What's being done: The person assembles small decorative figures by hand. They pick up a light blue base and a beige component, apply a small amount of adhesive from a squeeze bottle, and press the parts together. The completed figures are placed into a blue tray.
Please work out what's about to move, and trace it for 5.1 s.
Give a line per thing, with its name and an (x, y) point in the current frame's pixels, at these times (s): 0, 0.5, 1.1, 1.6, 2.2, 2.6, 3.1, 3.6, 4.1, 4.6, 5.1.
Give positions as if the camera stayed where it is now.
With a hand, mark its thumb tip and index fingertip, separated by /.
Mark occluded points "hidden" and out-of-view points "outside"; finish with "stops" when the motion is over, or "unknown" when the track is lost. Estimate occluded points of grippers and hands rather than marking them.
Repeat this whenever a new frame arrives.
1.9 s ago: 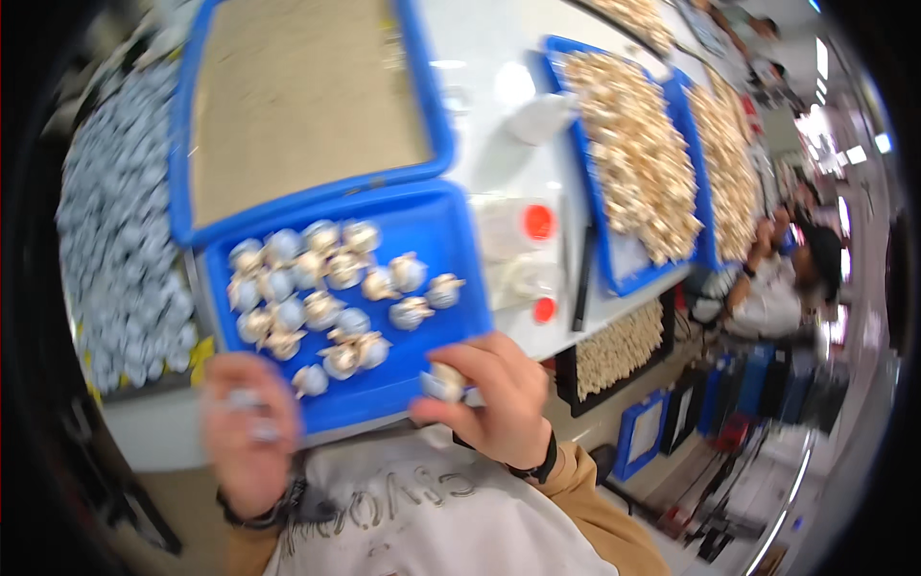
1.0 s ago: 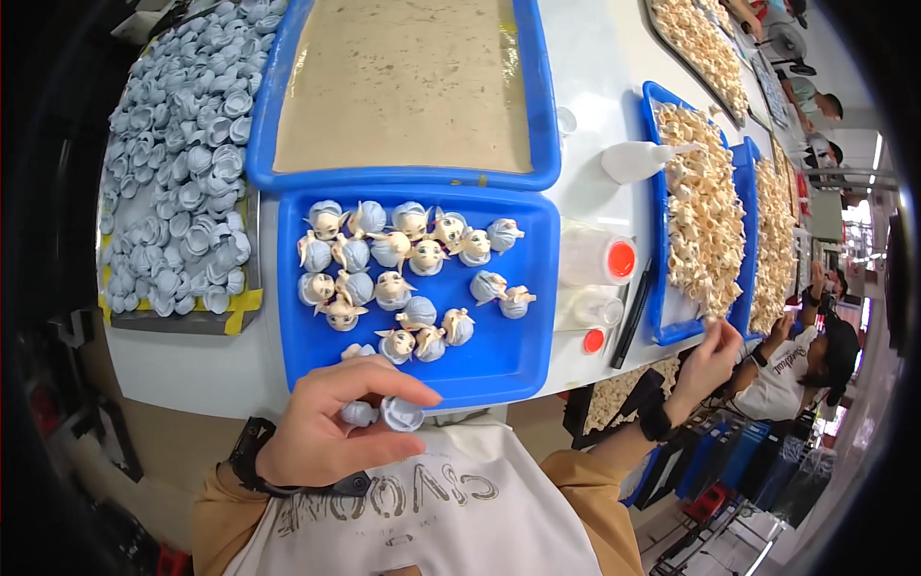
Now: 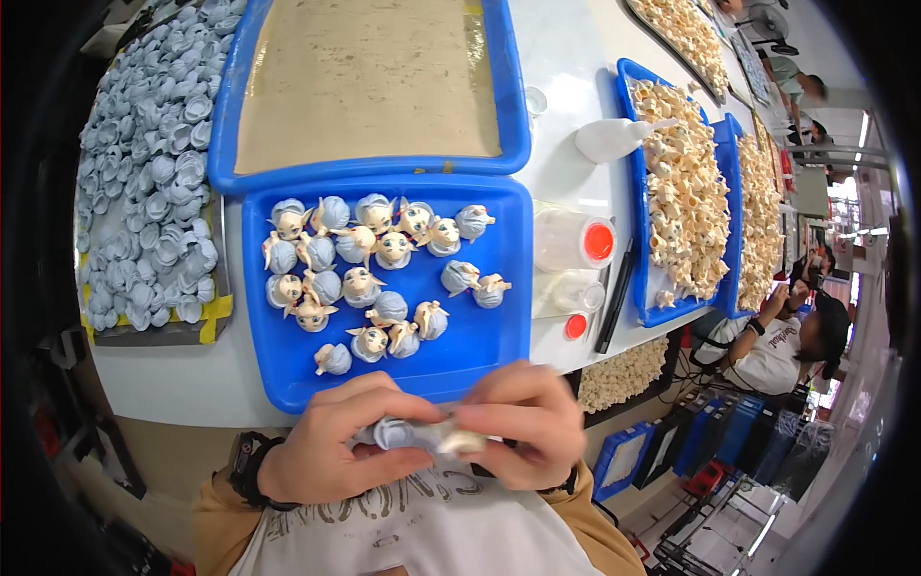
light blue hair-shaped base: (394, 433) (384, 418) (399, 410) (399, 421) (417, 432) (434, 431) (421, 421) (427, 433) (420, 441) (415, 436) (459, 464)
beige elf face piece: (460, 441) (625, 313) (603, 303) (597, 301) (610, 300) (557, 434) (435, 436) (451, 442) (458, 440) (433, 439) (467, 451)
light blue hair-shaped base: (365, 429) (352, 422) (356, 419) (354, 423) (367, 434) (371, 428) (356, 435) (357, 438) (365, 434) (368, 435) (365, 448)
left hand: (427, 459)/(433, 415) (419, 452)/(401, 401) (408, 438)/(401, 382) (409, 455)/(414, 399) (417, 459)/(421, 400) (434, 466)/(438, 404) (415, 447)/(424, 398) (421, 470)/(426, 405) (433, 477)/(416, 419) (433, 463)/(403, 336) (416, 464)/(429, 399)
right hand: (458, 439)/(464, 398) (629, 316)/(633, 301) (598, 308)/(610, 291) (591, 308)/(606, 284) (605, 308)/(618, 291) (556, 459)/(582, 406) (420, 463)/(445, 414) (440, 483)/(456, 419) (447, 480)/(461, 418) (415, 468)/(427, 401) (438, 489)/(446, 418)

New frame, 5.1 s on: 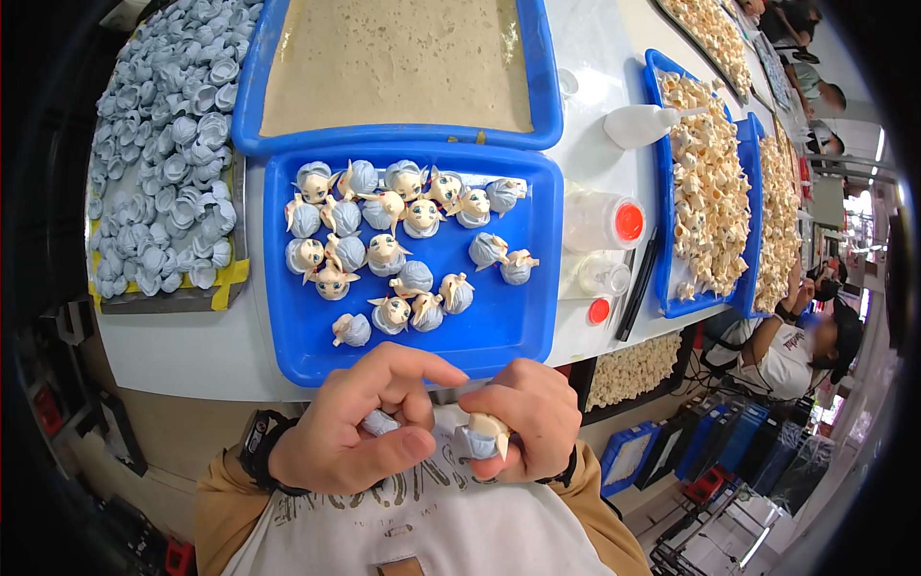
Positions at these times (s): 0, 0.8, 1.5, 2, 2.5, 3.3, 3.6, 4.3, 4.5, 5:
light blue hair-shaped base: (479, 444) (476, 312) stops
beige elf face piece: (489, 429) (472, 304) stops
light blue hair-shaped base: (380, 423) (217, 404) (189, 299) (259, 344) (319, 349) (425, 443) (429, 419) (438, 372) (407, 329) (402, 336)
beige elf face piece: hidden hidden hidden hidden (704, 236) (482, 440) (447, 385) (453, 390) (668, 335) (626, 296)
left hand: (434, 442)/(449, 375) (187, 405)/(227, 389) (159, 296)/(197, 274) (248, 359)/(251, 311) (315, 373)/(331, 315) (442, 469)/(474, 375) (441, 419)/(459, 370) (433, 429)/(441, 373) (397, 369)/(409, 315) (391, 367)/(399, 307)
right hand: (454, 470)/(466, 395) (488, 367)/(520, 314) (703, 241)/(724, 227) (698, 239)/(707, 237) (693, 249)/(703, 231) (480, 475)/(496, 454) (461, 411)/(465, 396) (467, 416)/(469, 396) (643, 345)/(678, 328) (619, 314)/(639, 289)

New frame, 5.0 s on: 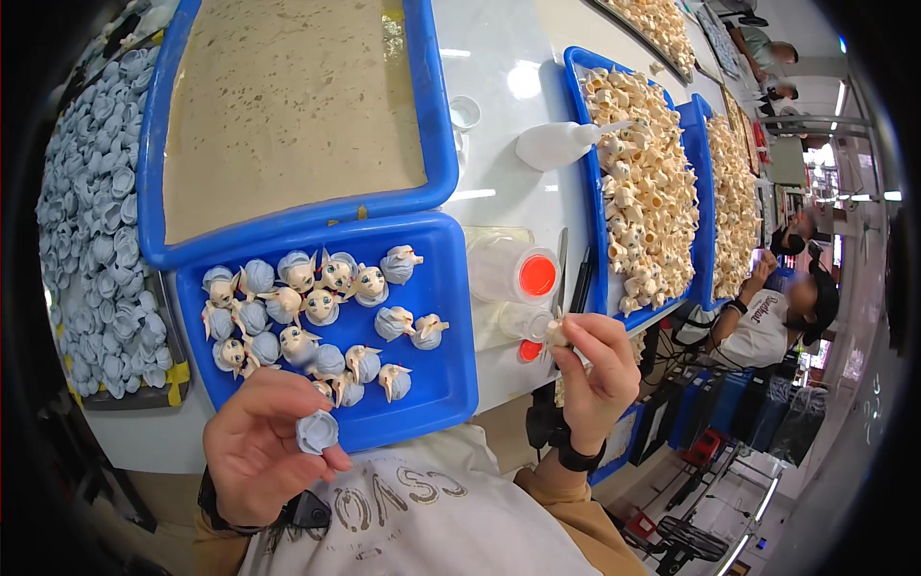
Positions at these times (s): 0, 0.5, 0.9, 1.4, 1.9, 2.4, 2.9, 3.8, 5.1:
light blue hair-shaped base: (317, 432) (336, 440) (355, 438) (400, 450) (432, 387) (391, 419) (338, 457) (379, 464) (394, 358)
beige elf face piece: (557, 333) (548, 321) (553, 332) (423, 482) (550, 479) (557, 472) (519, 488) (376, 480) (380, 353)
left hand: (314, 459)/(311, 403) (325, 466)/(335, 414) (350, 472)/(339, 402) (371, 475)/(377, 423) (424, 451)/(436, 398) (421, 412)/(433, 391) (379, 468)/(366, 435) (355, 480)/(358, 392) (148, 404)/(67, 333)
right hand: (553, 349)/(569, 327) (552, 343)/(550, 315) (550, 346)/(567, 326) (427, 481)/(443, 481) (541, 493)/(581, 460) (553, 482)/(577, 443) (511, 500)/(548, 460) (398, 486)/(396, 474) (436, 404)/(412, 372)

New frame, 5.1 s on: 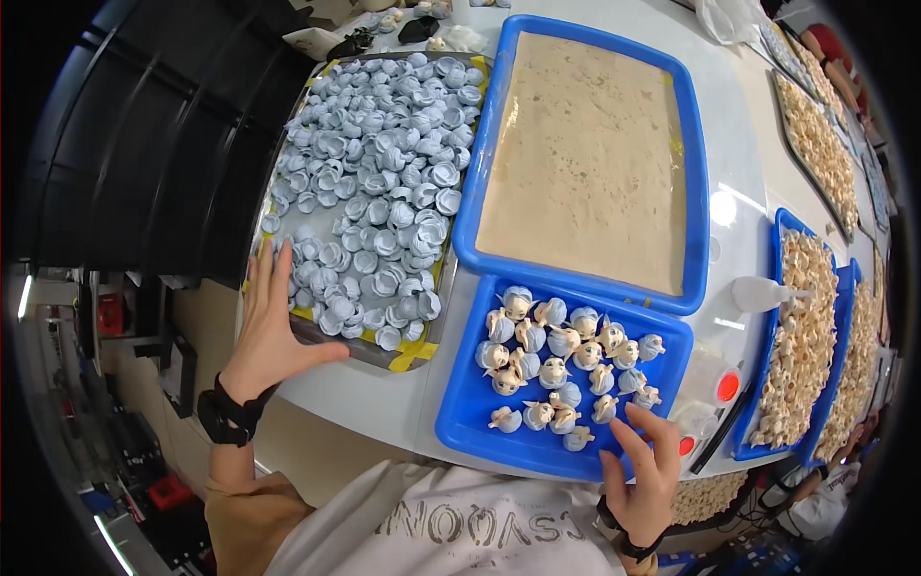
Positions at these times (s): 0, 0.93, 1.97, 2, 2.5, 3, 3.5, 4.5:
handful of light blue bases: (308, 259) (335, 261) (311, 246) (311, 244) (266, 269) (536, 429) (549, 428) (469, 472)
left hand: (337, 348)/(285, 245) (339, 289)/(345, 239) (317, 260)/(308, 220) (316, 259)/(307, 220) (266, 242)/(281, 225) (541, 354)/(599, 384) (531, 375)/(586, 383) (462, 486)/(495, 463)
right hand: (611, 457)/(617, 425) (604, 459)/(608, 430) (602, 461)/(606, 435) (603, 460)/(606, 435) (616, 451)/(620, 429) (495, 496)/(517, 491) (527, 490)/(562, 467) (549, 560)/(537, 536)

